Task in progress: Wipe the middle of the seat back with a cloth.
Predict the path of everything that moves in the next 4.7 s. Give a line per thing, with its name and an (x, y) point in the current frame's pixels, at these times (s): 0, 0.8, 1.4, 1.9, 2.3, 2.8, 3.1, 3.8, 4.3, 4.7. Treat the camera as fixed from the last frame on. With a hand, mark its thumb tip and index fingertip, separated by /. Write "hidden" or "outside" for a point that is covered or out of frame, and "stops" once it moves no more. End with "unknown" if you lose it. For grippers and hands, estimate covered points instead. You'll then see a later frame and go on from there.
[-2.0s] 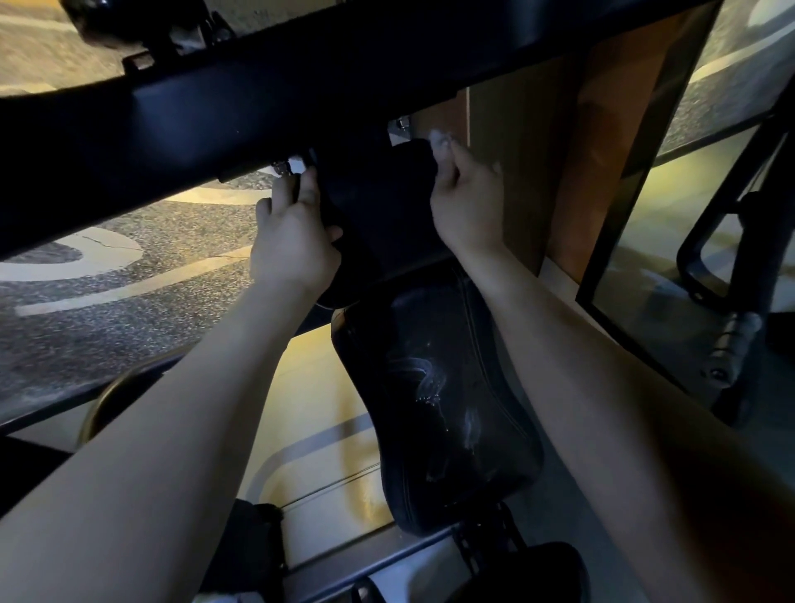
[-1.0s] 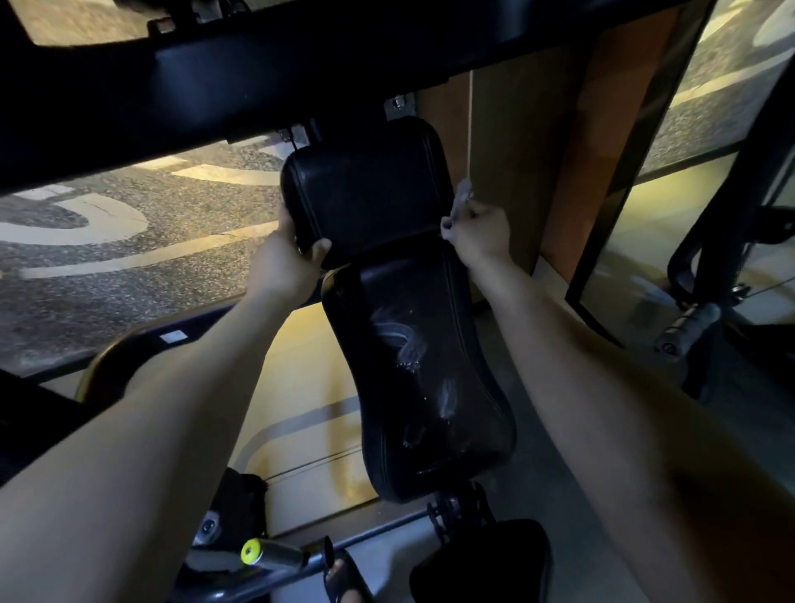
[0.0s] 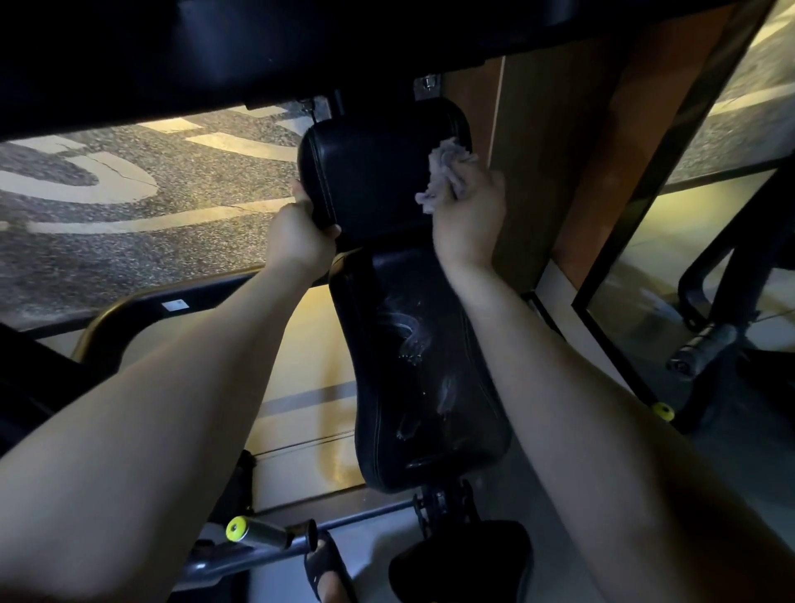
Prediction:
small pale lilac cloth: (443, 172) (337, 189) (404, 261) (405, 257) (425, 254) (472, 256) (466, 275) (468, 299) (445, 310) (434, 304)
left hand: (327, 225)/(287, 179) (297, 274)/(301, 279) (336, 311)/(335, 268) (330, 321)/(333, 272) (344, 320)/(333, 269) (354, 325)/(335, 268) stops
right hand: (453, 179)/(450, 176) (363, 201)/(351, 186) (418, 270)/(408, 249) (423, 276)/(405, 252) (431, 280)/(431, 241) (472, 263)/(476, 237) (469, 293)/(481, 257) (468, 308)/(471, 288) (449, 318)/(449, 301) (443, 303)/(437, 300)

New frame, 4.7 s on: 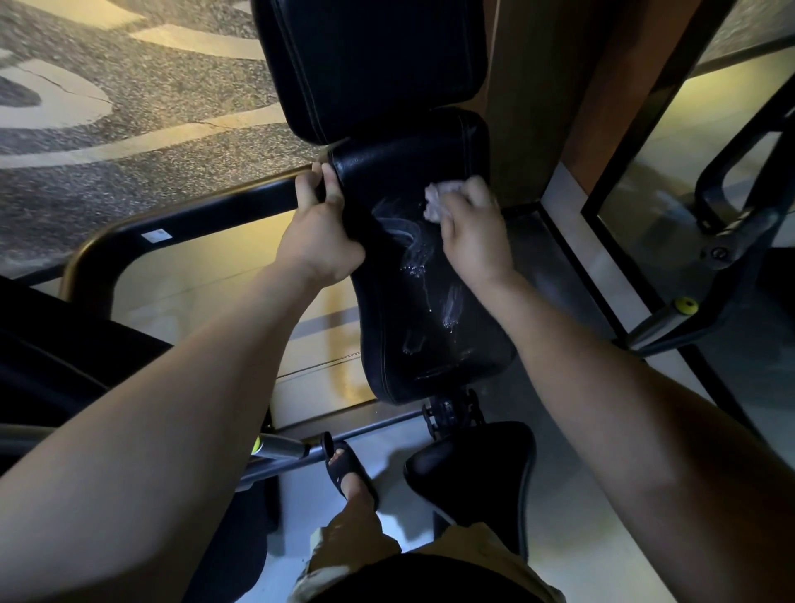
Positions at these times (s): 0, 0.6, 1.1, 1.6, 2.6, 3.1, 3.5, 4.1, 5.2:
small pale lilac cloth: (439, 201) (426, 224) (406, 206) (398, 171) (368, 199) (359, 204) (341, 165) (347, 240) (317, 183)
left hand: (353, 236)/(319, 165) (353, 237)/(318, 162) (346, 231)/(317, 160) (340, 235)/(320, 161) (322, 242)/(321, 166) (314, 239)/(320, 168) (278, 228)/(303, 185) (273, 248)/(299, 251) (307, 192)/(297, 186)
right hand: (449, 199)/(442, 198) (442, 228)/(438, 233) (417, 206)/(420, 211) (406, 177)/(404, 178) (379, 207)/(380, 210) (375, 214)/(372, 216) (357, 173)/(350, 166) (361, 248)/(360, 250) (335, 172)/(342, 176)

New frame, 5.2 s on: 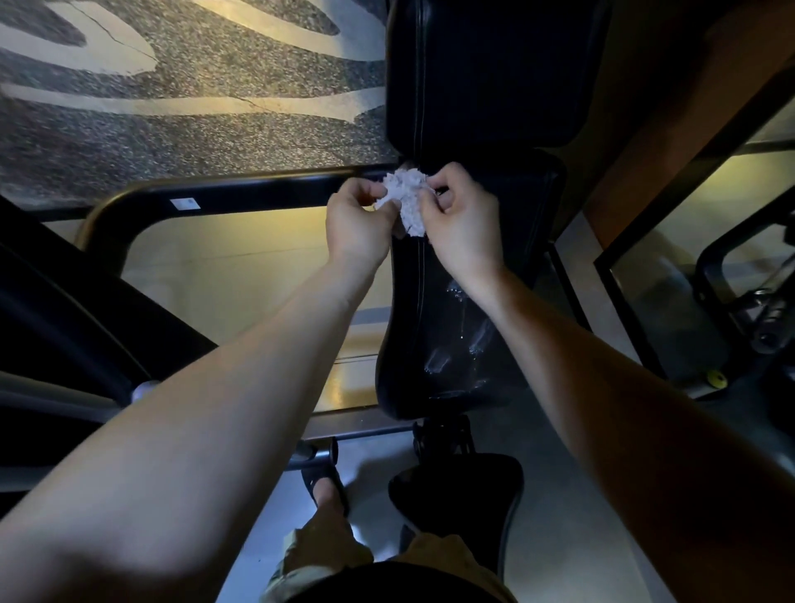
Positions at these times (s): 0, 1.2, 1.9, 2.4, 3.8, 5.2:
small pale lilac cloth: (405, 198) (406, 216) (466, 170) (437, 172) (438, 188) (564, 198)
left hand: (390, 204)/(383, 196) (409, 231)/(403, 231) (464, 203)/(470, 190) (427, 204)/(434, 179) (406, 199)/(434, 197) (462, 248)/(476, 164)
right hand: (427, 191)/(432, 196) (455, 227)/(460, 204) (492, 223)/(493, 228) (508, 232)/(502, 238) (434, 215)/(439, 175) (564, 209)/(562, 206)

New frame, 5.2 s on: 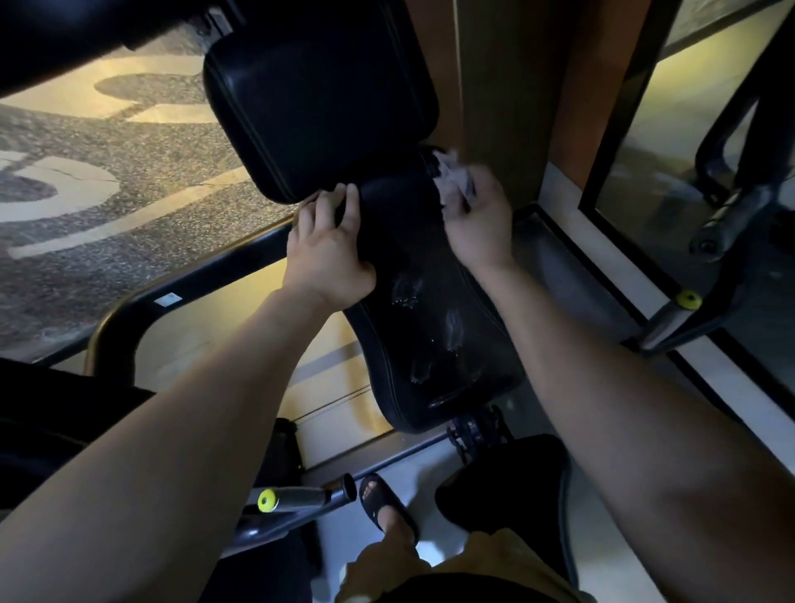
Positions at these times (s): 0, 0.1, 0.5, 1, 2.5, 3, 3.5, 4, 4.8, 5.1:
small pale lilac cloth: (452, 182) (463, 208) (443, 165) (442, 205) (452, 194) (452, 170) (448, 251) (426, 259) (420, 268) (424, 282)
left hand: (366, 267)/(348, 185) (365, 265)/(350, 185) (374, 263)/(352, 183) (367, 268)/(346, 187) (371, 282)/(346, 203) (372, 283)/(346, 200) (375, 285)/(347, 202) (368, 291)/(345, 205) (359, 291)/(346, 206) (312, 290)/(306, 213)
right hand: (456, 192)/(456, 189) (467, 215)/(464, 218) (449, 183)/(450, 175) (442, 214)/(454, 210) (456, 206)/(452, 202) (455, 179)/(448, 183) (447, 259)/(457, 249) (429, 269)/(434, 260) (422, 274)/(428, 267) (425, 291)/(430, 284)

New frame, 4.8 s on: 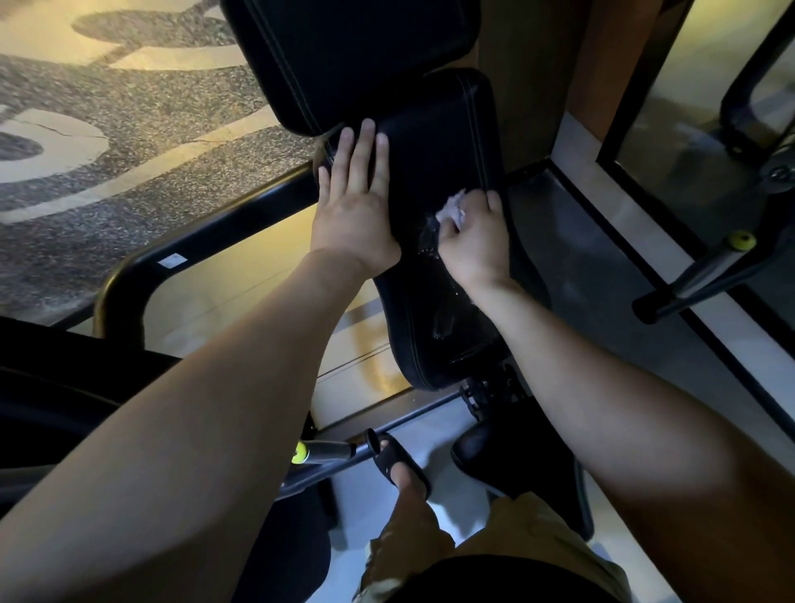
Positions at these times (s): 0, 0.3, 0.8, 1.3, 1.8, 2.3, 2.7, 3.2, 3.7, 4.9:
small pale lilac cloth: (452, 210) (455, 227) (443, 236) (438, 253) (418, 253) (410, 270) (412, 268) (412, 278) (407, 288) (432, 323)
left hand: (390, 233)/(377, 135) (340, 231)/(333, 143) (354, 228)/(334, 142) (356, 233)/(336, 147) (348, 227)/(336, 148) (318, 236)/(317, 153) (319, 242)/(318, 156) (336, 248)/(320, 157) (341, 274)/(333, 220) (392, 315)/(410, 314)
right hand: (455, 217)/(460, 210) (455, 237)/(461, 229) (441, 244)/(450, 238) (439, 262)/(446, 254) (420, 254)/(428, 253) (408, 269)/(419, 270) (410, 268)/(424, 270) (414, 281)/(422, 277) (408, 293)/(413, 291) (445, 308)/(447, 319)

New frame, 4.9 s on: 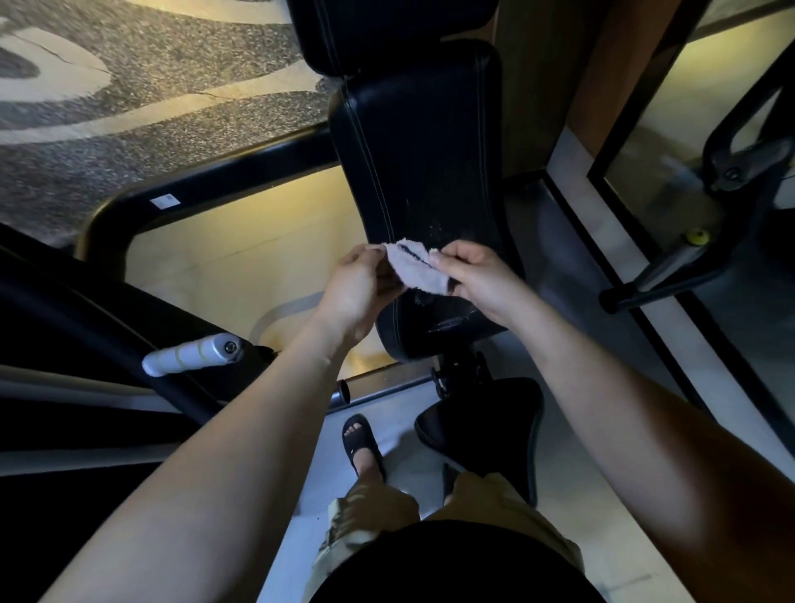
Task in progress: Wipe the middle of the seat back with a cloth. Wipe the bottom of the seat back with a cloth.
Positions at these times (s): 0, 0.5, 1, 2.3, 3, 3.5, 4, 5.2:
small pale lilac cloth: (416, 267) (393, 282) (408, 268) (411, 246) (454, 227) (434, 223) (436, 216) (422, 212)
left hand: (381, 254)/(397, 257) (354, 243)/(362, 250) (392, 267)/(392, 276) (397, 247)/(398, 247) (369, 205)/(341, 196) (374, 169)/(349, 161) (374, 174)/(345, 153) (380, 285)/(369, 273)
right hand: (430, 256)/(431, 267) (403, 266)/(400, 259) (418, 253)/(418, 254) (421, 237)/(420, 233) (466, 228)/(471, 211) (434, 237)/(433, 231) (446, 214)/(445, 204) (432, 222)/(423, 195)

